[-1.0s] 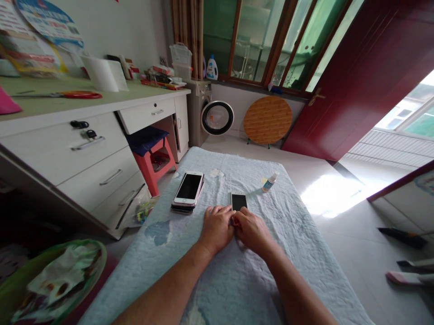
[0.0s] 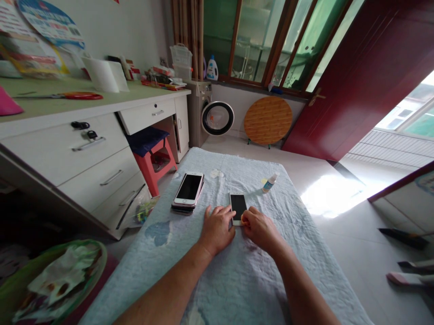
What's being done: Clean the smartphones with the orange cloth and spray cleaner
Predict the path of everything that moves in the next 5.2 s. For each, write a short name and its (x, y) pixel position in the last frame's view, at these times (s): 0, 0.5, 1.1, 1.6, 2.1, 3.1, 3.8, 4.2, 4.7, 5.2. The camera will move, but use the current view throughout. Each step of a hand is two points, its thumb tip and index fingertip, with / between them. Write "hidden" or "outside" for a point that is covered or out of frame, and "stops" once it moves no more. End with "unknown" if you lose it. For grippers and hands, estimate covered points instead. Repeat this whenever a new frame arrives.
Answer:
orange cloth: (244, 222) (252, 221) (246, 218) (251, 213) (252, 212) (245, 202) (253, 199) (250, 200) stops
left hand: (233, 227)/(238, 214) (236, 226)/(238, 213) (236, 225)/(238, 213) (235, 224)/(238, 213) (242, 228)/(239, 212) (236, 223)/(241, 218) (234, 226)/(240, 218) (233, 222)/(238, 213) (235, 217)/(237, 216) (232, 218)/(236, 219)
right hand: (248, 225)/(244, 225) (255, 220)/(254, 221) (248, 221)/(248, 223) (251, 215)/(250, 217) (249, 210)/(251, 210) (247, 205)/(242, 204) (254, 195)/(250, 200) (251, 199)/(247, 202) (249, 202)/(246, 208) (252, 200)/(248, 194)

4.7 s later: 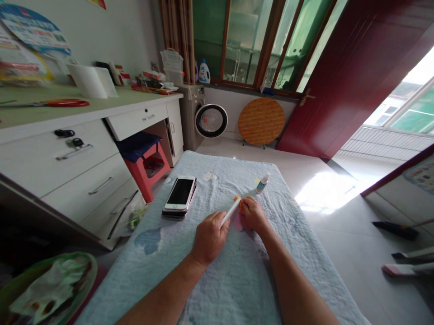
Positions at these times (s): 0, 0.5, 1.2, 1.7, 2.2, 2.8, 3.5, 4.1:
orange cloth: (240, 204) (240, 202) (243, 210) (243, 211) (236, 215) (237, 216) (230, 218) (225, 223)
left hand: (227, 220)/(229, 219) (224, 220)/(228, 221) (223, 214)/(222, 225) (220, 210)/(221, 217) (220, 208)/(220, 218) (222, 210)/(220, 215) (219, 209)/(216, 210) (222, 213)/(224, 209)
right hand: (242, 203)/(239, 209) (244, 201)/(240, 195) (243, 205)/(238, 206) (242, 202)/(241, 202) (234, 208)/(234, 208) (236, 213)/(236, 210) (235, 220)/(233, 222) (232, 226)/(227, 226)

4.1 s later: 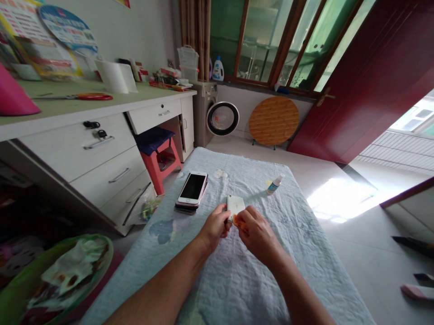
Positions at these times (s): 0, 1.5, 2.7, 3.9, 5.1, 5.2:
right hand: (244, 226)/(238, 225) (239, 226)/(234, 228) (241, 229)/(237, 230) (240, 222)/(236, 226) (238, 227)/(236, 235) (239, 225)/(237, 232)

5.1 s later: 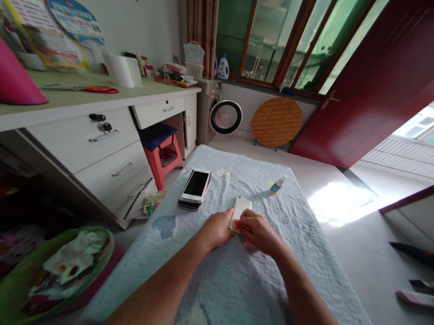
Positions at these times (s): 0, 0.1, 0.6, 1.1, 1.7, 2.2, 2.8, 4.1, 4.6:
orange cloth: (237, 224) (238, 224) (247, 208) (240, 236) (251, 206) (236, 206) hidden (235, 205) (242, 198)
right hand: (240, 226)/(238, 234) (241, 224)/(239, 231) (249, 212)/(244, 212) (246, 237)/(243, 242) (254, 207)/(250, 207) (241, 206)/(236, 209) (236, 211)/(232, 215) (237, 203)/(234, 207) (244, 195)/(241, 198)

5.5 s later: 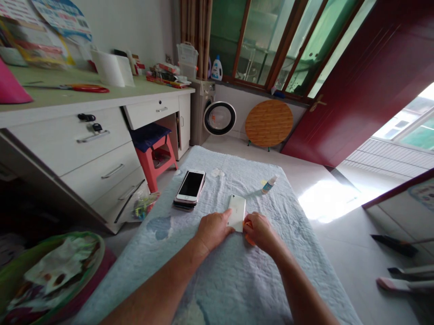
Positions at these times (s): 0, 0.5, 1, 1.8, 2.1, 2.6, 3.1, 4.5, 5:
orange cloth: (247, 230) (235, 227) (237, 198) (244, 235) (243, 225) (244, 226) (244, 227) (245, 222) (237, 222)
left hand: (233, 230)/(232, 212) (232, 230)/(232, 212) (230, 230)/(231, 213) (229, 228)/(230, 211) (226, 228)/(228, 218) (233, 220)/(230, 214) (232, 224)/(231, 222) (235, 214)/(229, 223) (238, 216)/(229, 226)
right hand: (247, 225)/(245, 228) (237, 225)/(234, 230) (240, 197)/(236, 198) (242, 229)/(235, 230) (245, 222)/(240, 223) (245, 222)/(241, 222) (244, 221)/(240, 221) (248, 224)/(244, 226) (242, 224)/(237, 226)

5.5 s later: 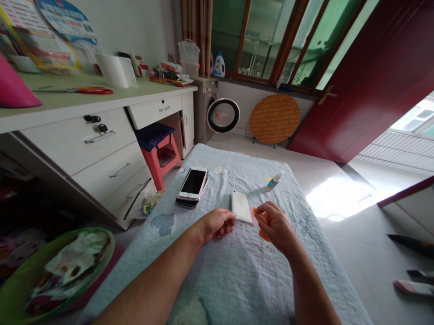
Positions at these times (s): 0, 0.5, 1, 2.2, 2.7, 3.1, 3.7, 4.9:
white smartphone: (241, 208) (239, 203) (242, 208) (249, 215) (250, 212) (250, 211) (251, 210) (249, 204)
orange cloth: (262, 225) (241, 219) (242, 222) (264, 215) (264, 213) (264, 213) (264, 214) (260, 214)
left hand: (238, 215)/(233, 224) (243, 212)/(238, 226) (242, 224)/(236, 234) (241, 218)/(239, 227) (243, 213)/(240, 223) stops
right hand: (256, 217)/(255, 219) (242, 216)/(237, 217) (241, 212)/(233, 212) (263, 204)/(257, 206) (263, 199)/(260, 201) (264, 198)/(261, 200) (263, 198)/(262, 205) (260, 199)/(256, 202)

